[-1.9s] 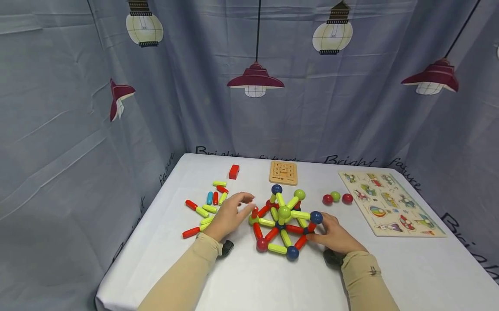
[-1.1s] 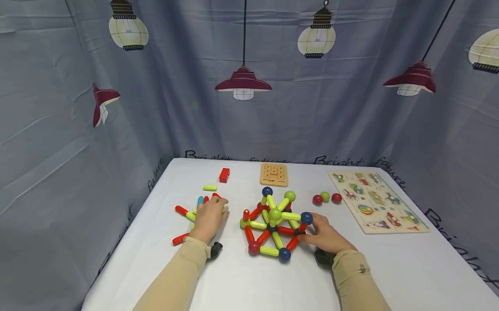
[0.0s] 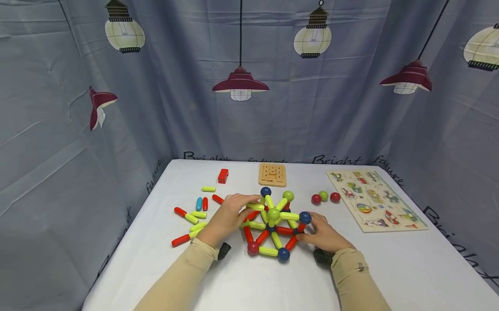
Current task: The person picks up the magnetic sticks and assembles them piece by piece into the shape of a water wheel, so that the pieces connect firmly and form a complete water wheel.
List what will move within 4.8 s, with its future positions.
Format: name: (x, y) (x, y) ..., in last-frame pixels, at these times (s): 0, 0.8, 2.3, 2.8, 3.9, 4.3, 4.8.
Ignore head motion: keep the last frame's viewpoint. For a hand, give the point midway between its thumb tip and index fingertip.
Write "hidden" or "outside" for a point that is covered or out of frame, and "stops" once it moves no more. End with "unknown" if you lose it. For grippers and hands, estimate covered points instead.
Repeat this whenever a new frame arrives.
magnetic stick and ball wheel: (274, 224) (275, 224) (272, 234) stops
red magnetic ball: (335, 197) (335, 197) (335, 197) (330, 206) (257, 196) (259, 197) (261, 196)
left hand: (260, 204) (267, 211) (250, 231) (250, 230) (251, 229) (251, 229) (257, 235)

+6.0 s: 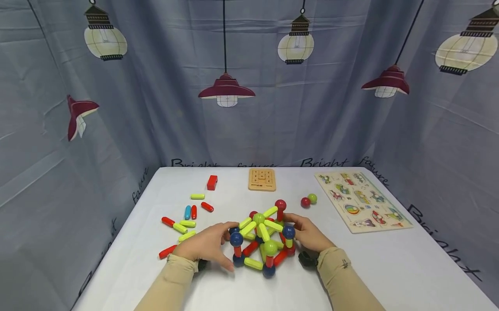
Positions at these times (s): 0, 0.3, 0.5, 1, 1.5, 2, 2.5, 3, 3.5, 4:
red magnetic ball: (281, 205) (289, 207) (294, 214) stops
red magnetic stick: (207, 206) (207, 206) (207, 206) (211, 207) (219, 218) (221, 201) (242, 221) stops
yellow-green magnetic stick: (187, 224) (187, 224) (187, 224) (187, 224) (187, 224) (187, 224) (187, 224) (187, 224) (200, 222) (211, 221)
left hand: (242, 245) (242, 236) (238, 228) (222, 217) (226, 218) (227, 206) (244, 222) (229, 212) (216, 224) (217, 220)

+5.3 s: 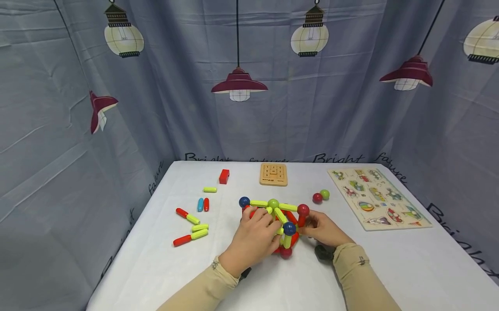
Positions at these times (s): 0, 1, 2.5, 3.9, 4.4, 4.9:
yellow-green magnetic stick: (200, 227) (206, 228) (295, 218) stops
left hand: (283, 232) (214, 228) (297, 210) unknown

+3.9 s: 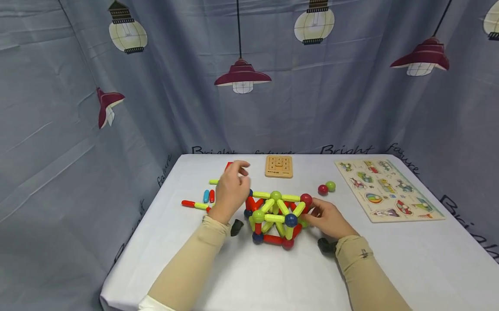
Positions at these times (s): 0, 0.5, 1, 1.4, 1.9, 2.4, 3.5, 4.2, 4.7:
right hand: (306, 212) (306, 213) (307, 214) (305, 218) (303, 218) (302, 217) (304, 221) stops

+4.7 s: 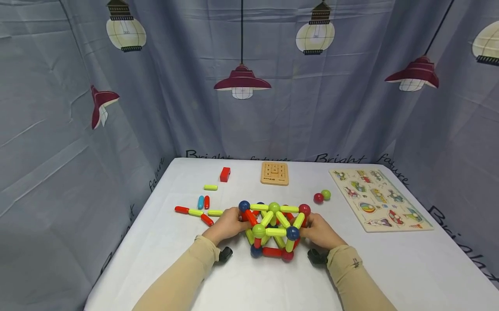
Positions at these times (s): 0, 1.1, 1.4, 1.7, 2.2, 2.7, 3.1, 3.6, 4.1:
magnetic stick and ball wheel: (274, 229) (274, 209) stops
red magnetic ball: (304, 210) (307, 210) (307, 220) (307, 226) stops
yellow-green magnetic stick: (289, 209) (290, 209) (290, 219) stops
red magnetic stick: (251, 218) (249, 222) (250, 228) stops
yellow-green magnetic stick: (299, 221) (298, 224) (297, 229) stops
red magnetic stick: (207, 220) (207, 220) (207, 220) (207, 220) (207, 220) (210, 217) (221, 196) (252, 212) (250, 213)
left hand: (256, 225) (260, 202) (261, 202) (258, 205) (215, 208) (220, 222) (232, 202) (260, 214) (224, 200)
right hand: (299, 230) (300, 206) (299, 207) (300, 210) (311, 199) stops

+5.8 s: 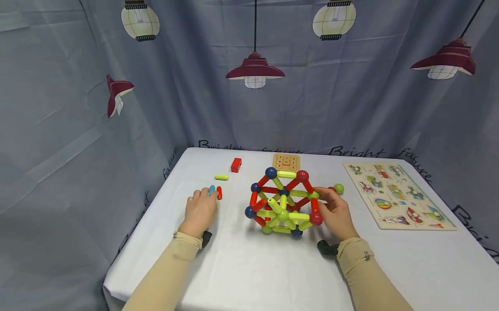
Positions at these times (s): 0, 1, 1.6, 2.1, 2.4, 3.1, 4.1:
yellow-green magnetic stick: hidden (233, 188) (292, 208) stops
red magnetic stick: (192, 197) (192, 197) (192, 197) (207, 202) (213, 204) (253, 185) (310, 208)
left hand: (225, 197) (243, 191) (299, 212) (230, 190) (216, 209) (260, 190) unknown

